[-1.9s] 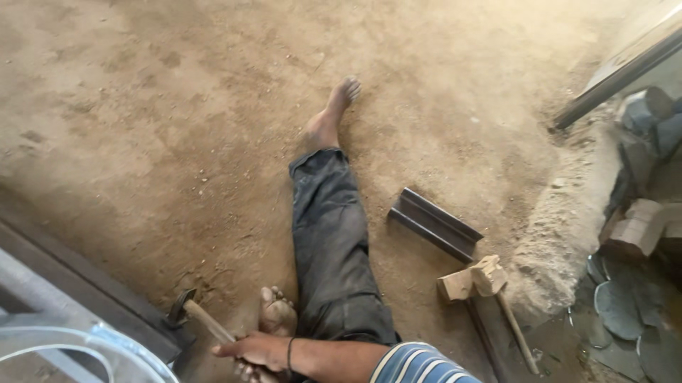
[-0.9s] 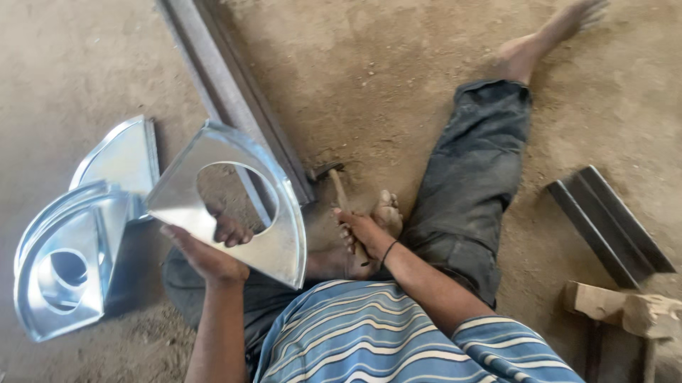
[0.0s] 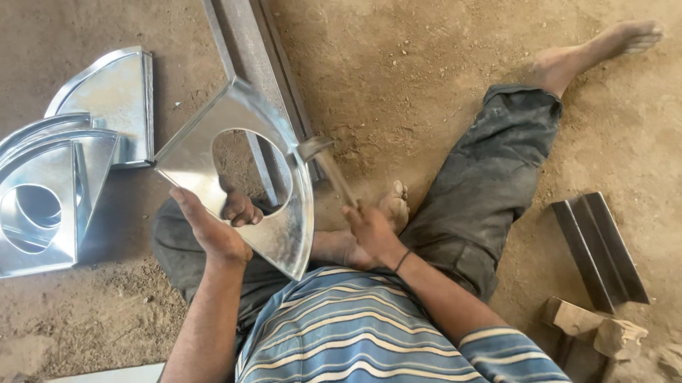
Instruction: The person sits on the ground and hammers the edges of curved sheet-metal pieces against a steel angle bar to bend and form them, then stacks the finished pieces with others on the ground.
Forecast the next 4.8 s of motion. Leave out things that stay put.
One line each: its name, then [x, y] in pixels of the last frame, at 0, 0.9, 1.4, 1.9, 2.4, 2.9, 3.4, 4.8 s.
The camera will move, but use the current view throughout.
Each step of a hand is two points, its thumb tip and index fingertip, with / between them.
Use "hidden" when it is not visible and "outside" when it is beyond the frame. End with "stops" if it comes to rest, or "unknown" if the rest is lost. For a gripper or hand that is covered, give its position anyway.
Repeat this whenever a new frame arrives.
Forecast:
wooden-handled metal hammer: [336, 179] [359, 168] [393, 153] [341, 182] [388, 163] [445, 168] [382, 170] [394, 158]
quarter-circle sheet-metal piece with round hole: [239, 178] [241, 173] [245, 172] [247, 167] [248, 181] [249, 189] [246, 192] [245, 177]
left hand: [168, 197]/[227, 183] [179, 201]/[235, 188] [193, 205]/[243, 187] [188, 191]/[239, 177] [188, 193]/[238, 185] [186, 204]/[239, 199] [178, 198]/[235, 195] [195, 208]/[243, 189]
right hand: [358, 207]/[359, 221] [370, 200]/[368, 222] [379, 194]/[372, 216] [367, 199]/[364, 223] [387, 196]/[376, 220] [398, 204]/[382, 208] [386, 193]/[378, 213] [381, 190]/[372, 215]

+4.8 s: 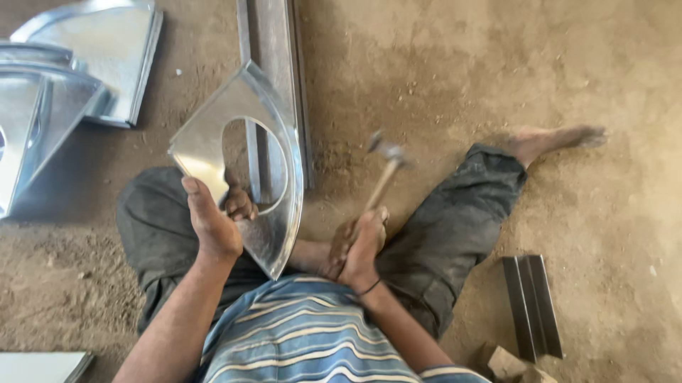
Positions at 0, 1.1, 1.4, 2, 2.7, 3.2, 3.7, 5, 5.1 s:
wooden-handled metal hammer: [382, 185] [333, 200] [336, 197] [345, 194] [354, 176] [380, 186] [320, 200] [371, 203] [314, 190]
quarter-circle sheet-metal piece with round hole: [241, 168] [241, 153] [231, 166] [223, 178] [225, 188] [225, 189] [226, 180] [215, 194] [213, 194]
left hand: [183, 187]/[233, 180] [183, 188]/[228, 171] [150, 182]/[212, 183] [131, 170]/[201, 186] [137, 174]/[202, 193] [135, 180]/[205, 194] [142, 190]/[208, 194] [113, 177]/[184, 202] [113, 171]/[183, 199]
right hand: [363, 212]/[348, 234] [346, 219]/[333, 245] [347, 217]/[333, 241] [340, 220]/[329, 243] [354, 214]/[345, 233] [363, 213]/[345, 233] [334, 220]/[324, 246] [350, 220]/[336, 238] [331, 220]/[327, 240]

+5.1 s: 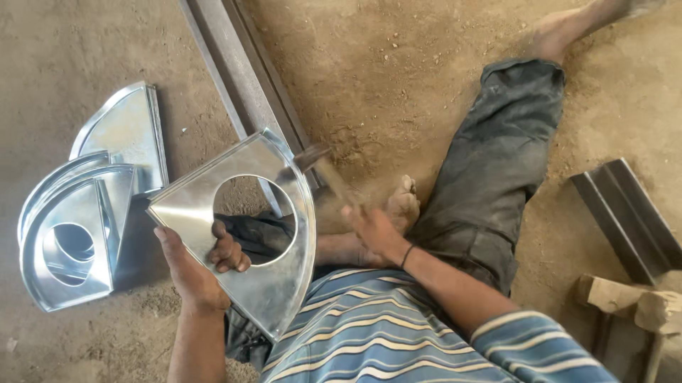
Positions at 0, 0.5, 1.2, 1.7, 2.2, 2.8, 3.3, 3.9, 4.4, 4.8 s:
wooden-handled metal hammer: [335, 183] [359, 166] [346, 182] [355, 186] [360, 178] [366, 168] stops
quarter-circle sheet-metal piece with round hole: [239, 223] [235, 220] [234, 209] [235, 217] [266, 207] stops
left hand: [151, 236]/[218, 236] [145, 234]/[214, 233] [146, 241]/[216, 230] [151, 240]/[211, 228] [184, 216]/[232, 199] stops

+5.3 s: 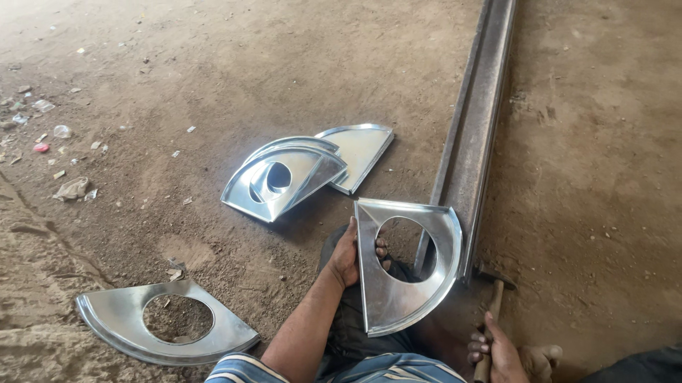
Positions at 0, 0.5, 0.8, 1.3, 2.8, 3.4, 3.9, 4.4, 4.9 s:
wooden-handled metal hammer: [494, 306] [482, 308] [477, 304] [471, 305] [490, 294] [452, 294] [491, 304] [458, 291] [479, 285]
quarter-circle sheet-metal piece with round hole: [403, 259] [395, 248] [396, 256] [385, 262] [386, 257] [390, 251] [386, 251] [379, 253] [372, 257]
left hand: [350, 216]/[385, 230] [364, 225]/[383, 243] [346, 221]/[381, 256] [339, 226]/[363, 263] [342, 212]/[364, 253] [345, 211]/[368, 250] [342, 202]/[367, 245] [338, 204]/[359, 247] [331, 206]/[350, 250]
right hand: [487, 308]/[480, 322] [473, 308]/[464, 322] [467, 307]/[457, 321] [460, 306]/[452, 321] [471, 328]/[459, 343] [462, 322]/[445, 344] [467, 325]/[446, 343] [458, 318]/[442, 343] [465, 321]/[452, 337]

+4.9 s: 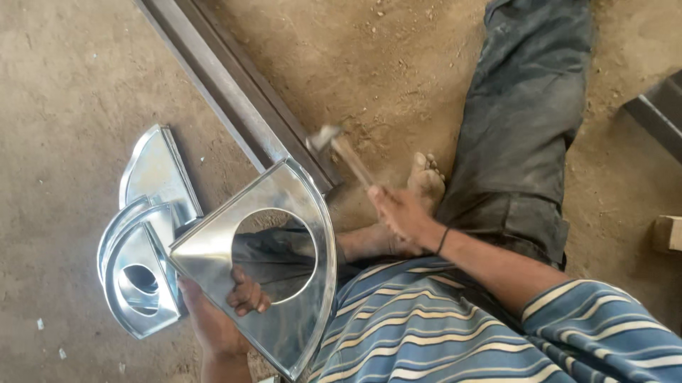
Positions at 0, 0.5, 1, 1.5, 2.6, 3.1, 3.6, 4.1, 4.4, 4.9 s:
wooden-handled metal hammer: [355, 165] [382, 161] [344, 178] [357, 152] [352, 153] [379, 165] [351, 171] [346, 173] [351, 177] [357, 165]
quarter-circle sheet-metal piece with round hole: [259, 260] [258, 255] [255, 256] [258, 269] [254, 267] [253, 272] [245, 271] [257, 273] [258, 269] [257, 259]
left hand: [173, 282]/[237, 280] [172, 278]/[238, 274] [170, 276]/[236, 274] [169, 290]/[232, 288] [168, 285]/[231, 287] [161, 289]/[228, 292] [152, 283]/[221, 288] [169, 295]/[233, 293] [175, 294]/[237, 288] [176, 292]/[239, 284]

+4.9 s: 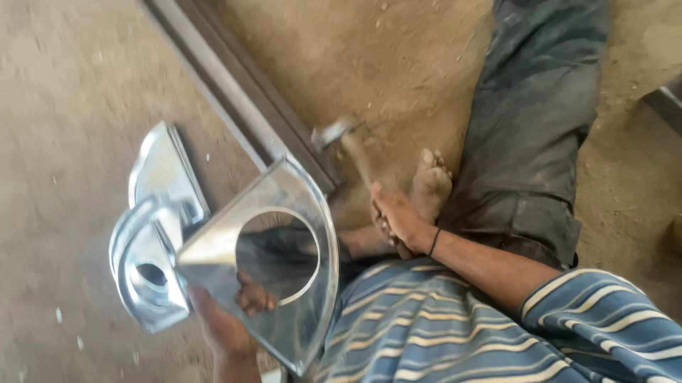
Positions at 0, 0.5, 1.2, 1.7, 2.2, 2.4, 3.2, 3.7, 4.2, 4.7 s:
wooden-handled metal hammer: [361, 163] [347, 191] [356, 184] [362, 175] [353, 171] [347, 191] [366, 181] [377, 171] stops
quarter-circle sheet-metal piece with round hole: [262, 259] [260, 248] [255, 249] [260, 268] [256, 277] [257, 277] [259, 280] [283, 267] [289, 262] [284, 261]
left hand: [183, 291]/[244, 282] [181, 284]/[241, 270] [176, 283]/[239, 274] [170, 298]/[237, 294] [165, 300]/[232, 301] [166, 301]/[236, 296] [183, 300]/[220, 284] [235, 277]/[246, 275] [238, 272]/[251, 269] [232, 271]/[243, 267]
right hand: [376, 197]/[378, 224] [370, 207]/[377, 234] [372, 208]/[378, 235] [375, 200]/[378, 227] [373, 200]/[376, 227] [369, 202]/[375, 228] [363, 200]/[374, 216] [375, 188]/[387, 202] [381, 183]/[390, 196] [370, 181]/[383, 196]

